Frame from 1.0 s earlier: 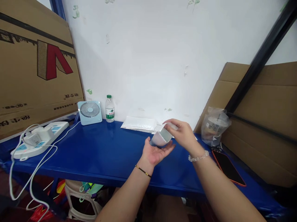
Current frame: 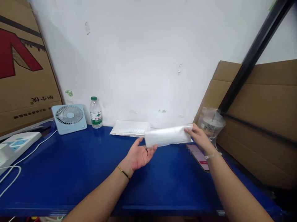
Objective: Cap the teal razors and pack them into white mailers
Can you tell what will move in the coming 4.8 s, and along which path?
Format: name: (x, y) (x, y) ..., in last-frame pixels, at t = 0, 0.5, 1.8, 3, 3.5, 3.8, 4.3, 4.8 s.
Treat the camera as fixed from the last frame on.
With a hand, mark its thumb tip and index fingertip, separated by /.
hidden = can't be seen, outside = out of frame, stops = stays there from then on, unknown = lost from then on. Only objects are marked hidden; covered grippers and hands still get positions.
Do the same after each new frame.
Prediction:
white bubble mailer: (168, 136) (163, 132) (168, 133) stops
white bubble mailer: (130, 128) (130, 128) (135, 139) (107, 120) (104, 150) stops
bunch of teal razors: hidden hidden hidden (139, 156) (150, 159) (159, 162) (157, 166) (157, 166)
left hand: (146, 139)/(153, 143) (133, 136)/(135, 137) (137, 133)/(134, 126) (115, 121)/(114, 109) (140, 153)/(139, 138) (158, 171)/(157, 154) (151, 154)/(150, 153) (151, 155)/(148, 152)
right hand: (186, 130)/(183, 130) (168, 127)/(170, 126) (153, 147)/(148, 143) (149, 160)/(145, 151) (165, 147)/(162, 145) (163, 152)/(161, 151) (161, 153)/(161, 153) (161, 155)/(160, 154)

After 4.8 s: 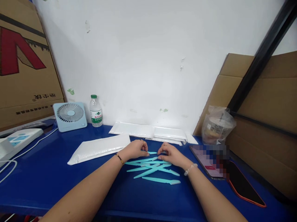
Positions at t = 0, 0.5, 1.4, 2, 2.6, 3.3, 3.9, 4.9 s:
left hand: (149, 156)/(147, 152) (148, 154)/(147, 152) (138, 164)/(139, 158) (149, 157)/(149, 155) (155, 160)/(153, 157) (149, 158)/(149, 154) (150, 159)/(150, 159) (155, 160)/(152, 162)
right hand: (160, 157)/(160, 155) (166, 154)/(168, 153) (169, 154)/(169, 154) (164, 152)/(164, 152) (163, 164)/(164, 162) (165, 156)/(167, 155) (161, 159)/(162, 161) (167, 163)/(168, 163)

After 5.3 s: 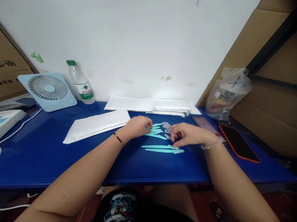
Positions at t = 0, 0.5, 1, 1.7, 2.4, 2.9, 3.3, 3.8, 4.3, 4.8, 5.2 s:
left hand: (152, 132)/(151, 130) (150, 133)/(150, 134) (159, 141)/(156, 142) (153, 118)/(152, 120) (153, 118)/(152, 113) (156, 135)/(156, 127) (148, 129)/(147, 130) (145, 122)/(144, 123) (145, 121)/(144, 121) (146, 120)/(145, 121) (148, 119)/(146, 120)
right hand: (174, 146)/(174, 142) (172, 135)/(173, 133) (172, 141)/(171, 141) (178, 112)/(177, 114) (169, 113)/(169, 117) (166, 120)/(165, 120) (165, 126)/(165, 124) (168, 122)/(168, 123) (163, 131)/(163, 131) (169, 116)/(168, 116) (168, 115)/(168, 118)

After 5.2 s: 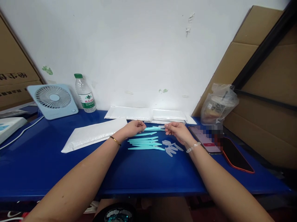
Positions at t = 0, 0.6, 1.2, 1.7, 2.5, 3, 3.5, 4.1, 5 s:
left hand: (147, 129)/(145, 130) (146, 133)/(144, 130) (147, 136)/(147, 136) (150, 135)/(150, 134) (147, 135)/(148, 136) (147, 135)/(148, 136) (149, 136)/(150, 136) (147, 140)/(146, 138) (152, 142)/(150, 138)
right hand: (165, 125)/(165, 128) (165, 127)/(167, 130) (161, 136)/(162, 136) (161, 135)/(160, 135) (168, 144)/(166, 142) (166, 140)/(166, 138) (161, 137)/(161, 137) (171, 145)/(170, 143) (172, 139)/(171, 138)

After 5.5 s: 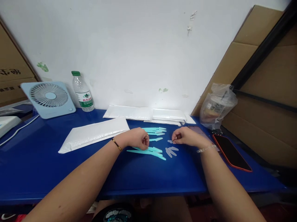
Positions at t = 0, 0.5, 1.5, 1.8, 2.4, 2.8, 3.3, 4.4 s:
clear razor cap: hidden hidden (170, 150) (170, 150) (170, 150) (169, 148) (171, 141) (167, 142)
left hand: (145, 148)/(147, 148) (148, 141)/(149, 142) (153, 152)/(152, 147) (153, 144)/(151, 144) (153, 140)/(152, 138) (153, 145)/(150, 144) (151, 143)/(148, 143) (150, 143)/(148, 143)
right hand: (173, 143)/(174, 142) (166, 144)/(167, 143) (171, 143)/(171, 142) (169, 142)/(168, 141) (163, 140)/(163, 140) (167, 150)/(168, 149) (170, 143)/(172, 141) (167, 140)/(166, 141)

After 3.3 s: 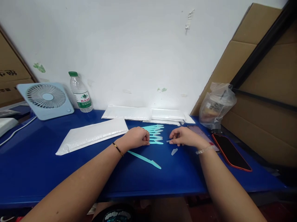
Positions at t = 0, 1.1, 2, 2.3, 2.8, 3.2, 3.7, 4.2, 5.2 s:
bunch of teal razors: (154, 134) (154, 134) (154, 134) (154, 134) (154, 134) (154, 134) (156, 135) (155, 136) (150, 145)
teal razor: (144, 159) (144, 159) (145, 159) (150, 145) (152, 132) (152, 131) hidden hidden hidden
clear razor cap: (174, 151) (174, 151) (173, 152) (168, 135) (166, 126) hidden hidden hidden hidden
left hand: (149, 144)/(147, 143) (149, 144)/(147, 143) (146, 162)/(147, 154) (151, 148)/(149, 146) (152, 136)/(150, 135) (153, 136)/(151, 133) (151, 143)/(151, 130) (150, 139)/(151, 134) (164, 151)/(153, 147)
right hand: (169, 143)/(171, 141) (166, 141)/(165, 142) (176, 153)/(172, 148) (167, 138)/(165, 135) (169, 124)/(169, 124) (162, 129)/(162, 131) (158, 146)/(156, 125) (155, 142)/(155, 131) (148, 144)/(143, 129)

